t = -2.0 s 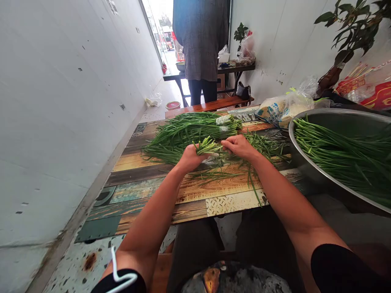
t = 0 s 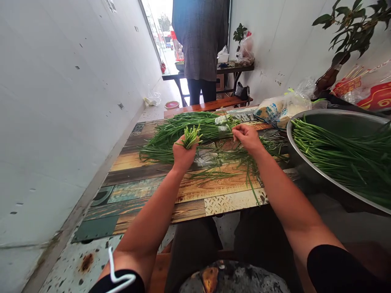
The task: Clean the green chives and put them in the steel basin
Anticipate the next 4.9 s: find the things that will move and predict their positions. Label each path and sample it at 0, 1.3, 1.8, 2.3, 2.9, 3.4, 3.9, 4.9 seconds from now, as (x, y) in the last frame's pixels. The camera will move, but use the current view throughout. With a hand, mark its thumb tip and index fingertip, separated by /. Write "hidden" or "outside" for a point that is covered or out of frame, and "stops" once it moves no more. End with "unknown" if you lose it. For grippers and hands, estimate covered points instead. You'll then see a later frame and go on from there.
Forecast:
bunch of trimmed green chives: (185, 144) (201, 153) (181, 133) outside (367, 115) hidden hidden hidden
large bundle of green chives: (183, 132) (183, 132) (183, 132) (183, 132) (183, 132) (183, 132) (174, 131) (166, 160)
white plastic wrapper band: (222, 128) (222, 128) (222, 128) (222, 128) (222, 128) (222, 128) (223, 129) (213, 147)
left hand: (198, 139)/(197, 139) (204, 146)/(205, 143) (201, 120)/(206, 111) (202, 147)/(204, 138) (198, 152)/(200, 154) (194, 145)/(197, 146) (189, 143)/(193, 141) (207, 161)/(204, 148)

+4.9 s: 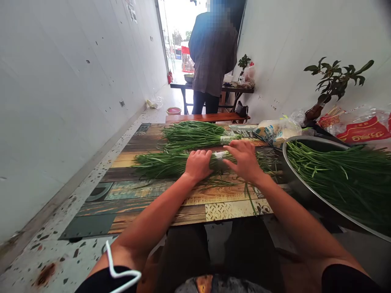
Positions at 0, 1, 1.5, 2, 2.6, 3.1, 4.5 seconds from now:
white plastic wrapper band: (220, 156) (237, 145) (226, 168) (222, 157) (217, 146) (225, 125) (146, 193)
left hand: (211, 168)/(209, 156) (210, 162)/(209, 148) (209, 159)/(205, 144) (210, 160)/(207, 146) (209, 162)/(208, 149) (216, 156)/(211, 138) (148, 198)/(143, 187)
right hand: (223, 159)/(222, 148) (239, 151)/(224, 152) (230, 170)/(226, 172) unknown

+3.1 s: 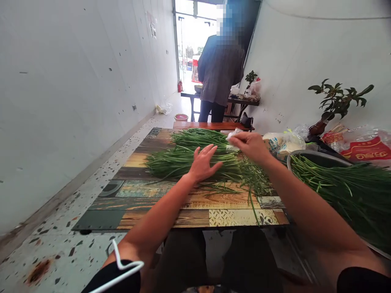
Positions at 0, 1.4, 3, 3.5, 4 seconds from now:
white plastic wrapper band: (233, 136) (161, 191) hidden hidden hidden
left hand: (222, 164)/(218, 147) (159, 197)/(156, 186) (55, 194)/(23, 191) (198, 148)/(199, 147) (218, 159)/(217, 160)
right hand: (230, 139)/(229, 145) (165, 187)/(170, 192) (223, 171)/(218, 156) (237, 151)/(235, 149) (233, 157)/(231, 156)

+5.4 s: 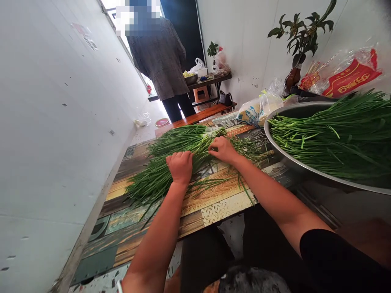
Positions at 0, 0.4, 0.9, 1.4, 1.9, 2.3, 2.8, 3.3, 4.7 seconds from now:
small handful of chive stalks: hidden hidden hidden hidden (187, 163) (187, 164) (181, 160) (178, 160) (190, 166)
left hand: (192, 154)/(191, 155) (194, 154)/(193, 155) (193, 153)/(194, 152) (200, 154)/(202, 152) (204, 155)/(205, 154) (205, 156)/(206, 160) (190, 149)/(191, 151) (185, 155)/(183, 149) (205, 155)/(207, 160)
right hand: (209, 151)/(209, 150) (209, 152)/(207, 150) (207, 156)/(206, 156) (210, 142)/(210, 143) (205, 147)/(208, 150) (206, 145)/(211, 147) (208, 151)/(208, 152) (219, 135)/(221, 137) (203, 147)/(210, 150)

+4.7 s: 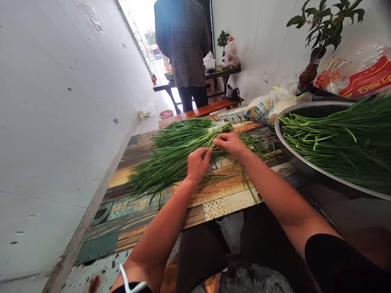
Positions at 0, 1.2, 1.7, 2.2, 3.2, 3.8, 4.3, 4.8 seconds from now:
small handful of chive stalks: (194, 160) (187, 154) (188, 155) stops
left hand: (211, 150)/(212, 155) (198, 145)/(198, 149) (203, 150)/(204, 150) (206, 149)/(206, 152) stops
right hand: (210, 141)/(215, 145) (211, 141)/(205, 140) (209, 148)/(208, 147) (212, 139)/(213, 140) (218, 141)/(219, 144) (235, 132)/(238, 135) (240, 132)/(245, 133) (238, 132)/(236, 135)

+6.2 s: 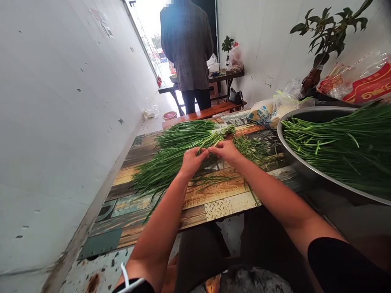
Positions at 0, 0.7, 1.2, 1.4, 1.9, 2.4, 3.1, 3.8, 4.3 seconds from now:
small handful of chive stalks: (193, 156) (187, 152) (193, 155) (195, 157) (195, 157) (194, 156) (194, 156) (173, 143) (196, 157)
left hand: (210, 150)/(209, 156) (196, 140)/(199, 148) (210, 149)/(211, 150) (211, 151)/(211, 152) (210, 152)/(210, 154) (210, 150)/(210, 152) (208, 151)/(208, 153) (172, 131)/(179, 134) (213, 150)/(213, 155)
right hand: (205, 148)/(214, 152) (226, 147)/(224, 148) (220, 143)/(221, 145) (216, 146)/(217, 146) (230, 134)/(229, 125) (216, 138)/(216, 144) (226, 128)/(232, 137) (221, 148)/(220, 150) (215, 146)/(217, 147)

